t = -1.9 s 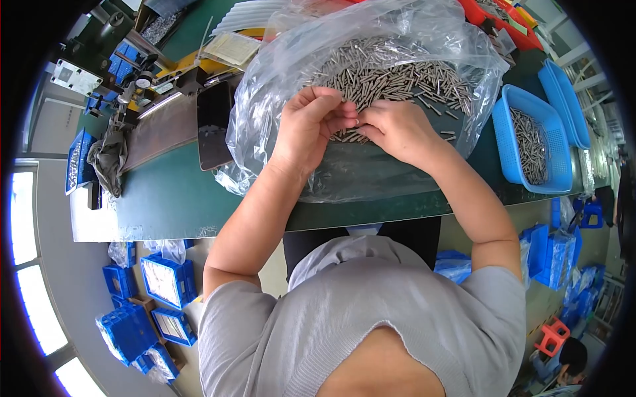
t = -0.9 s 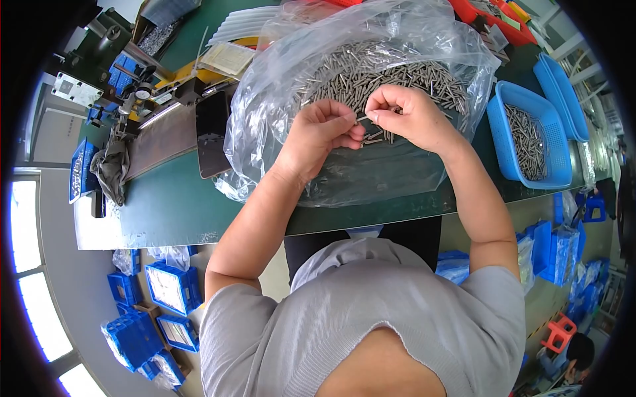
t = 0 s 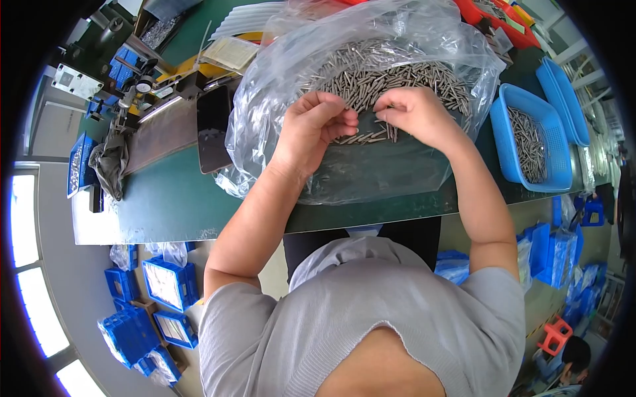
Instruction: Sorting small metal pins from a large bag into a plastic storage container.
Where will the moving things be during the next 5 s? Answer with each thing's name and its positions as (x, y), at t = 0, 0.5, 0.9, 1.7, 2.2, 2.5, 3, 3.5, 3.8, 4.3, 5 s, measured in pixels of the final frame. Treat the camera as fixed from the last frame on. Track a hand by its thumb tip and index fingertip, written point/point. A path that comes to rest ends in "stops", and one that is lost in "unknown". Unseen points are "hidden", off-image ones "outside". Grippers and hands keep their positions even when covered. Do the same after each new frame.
small metal pin: hidden (374, 118) (369, 120) (368, 117) (404, 76) hidden hidden hidden hidden hidden hidden
left hand: (337, 101)/(342, 103) (335, 99)/(342, 102) (337, 100)/(343, 102) (356, 114)/(361, 114) (343, 109)/(346, 112) (347, 105)/(350, 108) (341, 102)/(345, 103) (336, 99)/(342, 99) (342, 102)/(347, 103) (340, 102)/(345, 103) (353, 110)/(359, 111)
right hand: (383, 111)/(384, 108) (381, 113)/(379, 107) (379, 120)/(383, 115) (375, 114)/(377, 114) (420, 72)/(425, 76) (529, 111)/(531, 112) (408, 135)/(398, 124) (381, 123)/(382, 114) (385, 119)/(386, 112) (377, 131)/(380, 128) (377, 105)/(374, 104)

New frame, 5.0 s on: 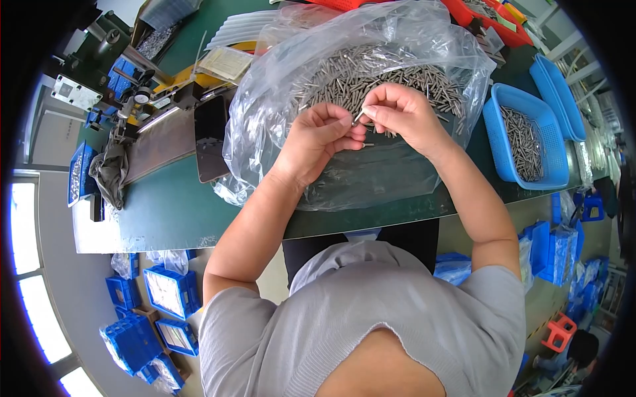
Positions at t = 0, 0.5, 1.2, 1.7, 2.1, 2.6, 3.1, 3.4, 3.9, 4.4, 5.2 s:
left hand: (347, 117)/(352, 117) (342, 113)/(347, 114) (330, 107)/(336, 107) (330, 108)/(336, 108) (348, 118)/(353, 118) (345, 114)/(349, 116) (325, 104)/(330, 105) (325, 105)/(331, 106) (329, 107)/(334, 107) (349, 119)/(353, 119) (334, 109)/(340, 109)
right hand: (370, 111)/(367, 110) (374, 103)/(369, 104) (364, 142)/(368, 138) (361, 141)/(366, 135) (374, 106)/(368, 109) (363, 117)/(360, 118) (364, 129)/(365, 125) (363, 138)/(368, 135) (363, 133)/(369, 129) (370, 106)/(369, 110) (396, 84)/(392, 86)

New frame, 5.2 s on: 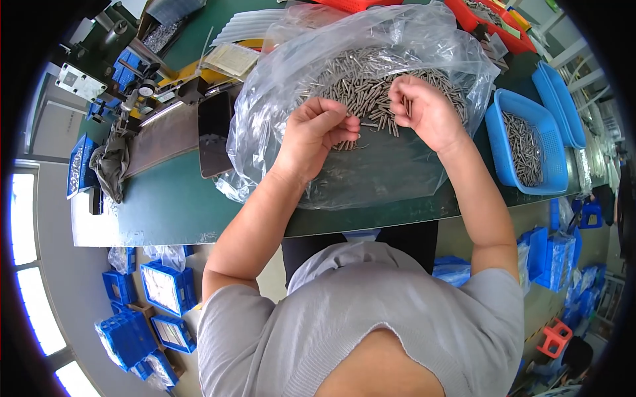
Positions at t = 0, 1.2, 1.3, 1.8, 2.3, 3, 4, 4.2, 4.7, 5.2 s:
left hand: (338, 109)/(343, 109) (348, 115)/(350, 117) (350, 117)/(353, 119) (354, 122)/(358, 123) (327, 100)/(329, 103) (327, 99)/(330, 101) (349, 118)/(353, 118) (349, 116)/(353, 117) (334, 107)/(340, 108) (340, 110)/(346, 110)
right hand: (400, 86)/(395, 88) (378, 121)/(381, 117) (376, 125)/(379, 120) (365, 123)/(369, 125) (376, 105)/(371, 108) (364, 144)/(365, 138) (367, 115)/(367, 117) (366, 114)/(365, 117) (372, 116)/(373, 117) (372, 112)/(371, 110)

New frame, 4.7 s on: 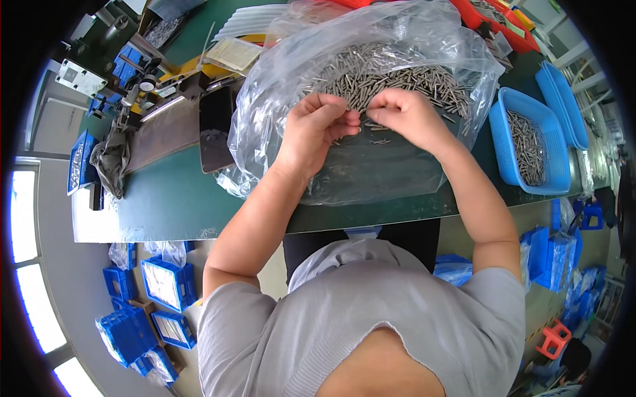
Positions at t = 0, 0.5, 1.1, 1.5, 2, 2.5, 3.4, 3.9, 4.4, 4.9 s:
small metal pin: hidden hidden hidden hidden hidden (375, 110) (369, 109) (363, 115) (503, 84) hidden
left hand: (339, 101)/(345, 103) (345, 105)/(351, 105) (355, 111)/(359, 113) (351, 108)/(357, 110) (340, 102)/(345, 102) (353, 112)/(358, 112) (352, 112)/(358, 112) (352, 112)/(358, 113) (341, 108)/(346, 109) (340, 102)/(343, 102)
right hand: (377, 112)/(378, 113) (377, 107)/(377, 105) (379, 103)/(372, 104) (376, 100)/(373, 101) (380, 127)/(382, 120) (385, 98)/(382, 103) (379, 103)/(376, 104) (371, 112)/(370, 112) (510, 92)/(512, 89) (492, 120)/(493, 109)

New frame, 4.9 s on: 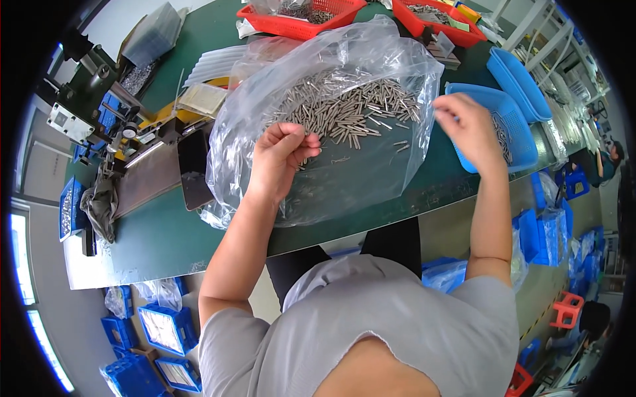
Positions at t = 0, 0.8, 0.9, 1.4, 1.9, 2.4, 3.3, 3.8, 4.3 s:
left hand: (299, 131)/(301, 130) (299, 129)/(304, 130) (299, 128)/(304, 128) (293, 127)/(299, 127) (301, 134)/(305, 135) (305, 138)/(309, 137) (320, 132)/(322, 134) (332, 134)/(335, 135) (325, 133)/(330, 134)
right hand: (441, 116)/(440, 107) (389, 126)/(389, 111) (380, 127)/(380, 111) (336, 143)/(335, 132) (340, 133)/(341, 127) (340, 125)/(336, 124) (345, 130)/(344, 126) (345, 125)/(348, 127) (345, 125)/(341, 128)

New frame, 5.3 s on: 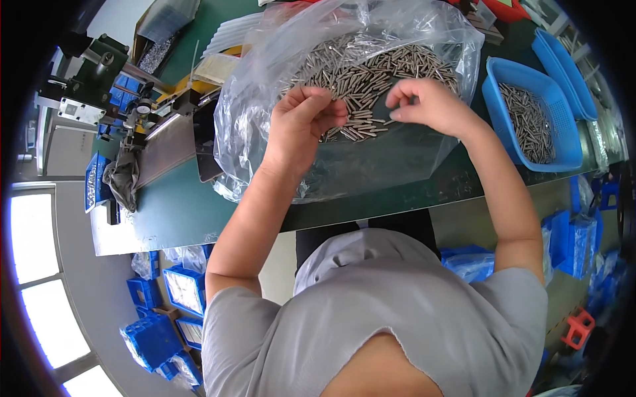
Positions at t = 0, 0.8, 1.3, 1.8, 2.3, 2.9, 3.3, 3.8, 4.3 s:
small metal pin: hidden hidden hidden hidden hidden (370, 110) (348, 117) (347, 120) hidden
left hand: (320, 92)/(324, 93) (321, 100)/(330, 101) (338, 116)/(341, 115) (339, 119)/(342, 120) (317, 106)/(321, 108) (331, 111)/(336, 114) (340, 118)/(342, 118) (339, 118)/(342, 118) (323, 110)/(329, 111)
right hand: (397, 116)/(396, 106) (359, 86)/(356, 88) (356, 102)/(362, 104) (349, 116)/(356, 121) (377, 84)/(376, 90) (371, 103)/(376, 104) (357, 107)/(363, 107) (352, 114)/(358, 116) (390, 64)/(386, 76)

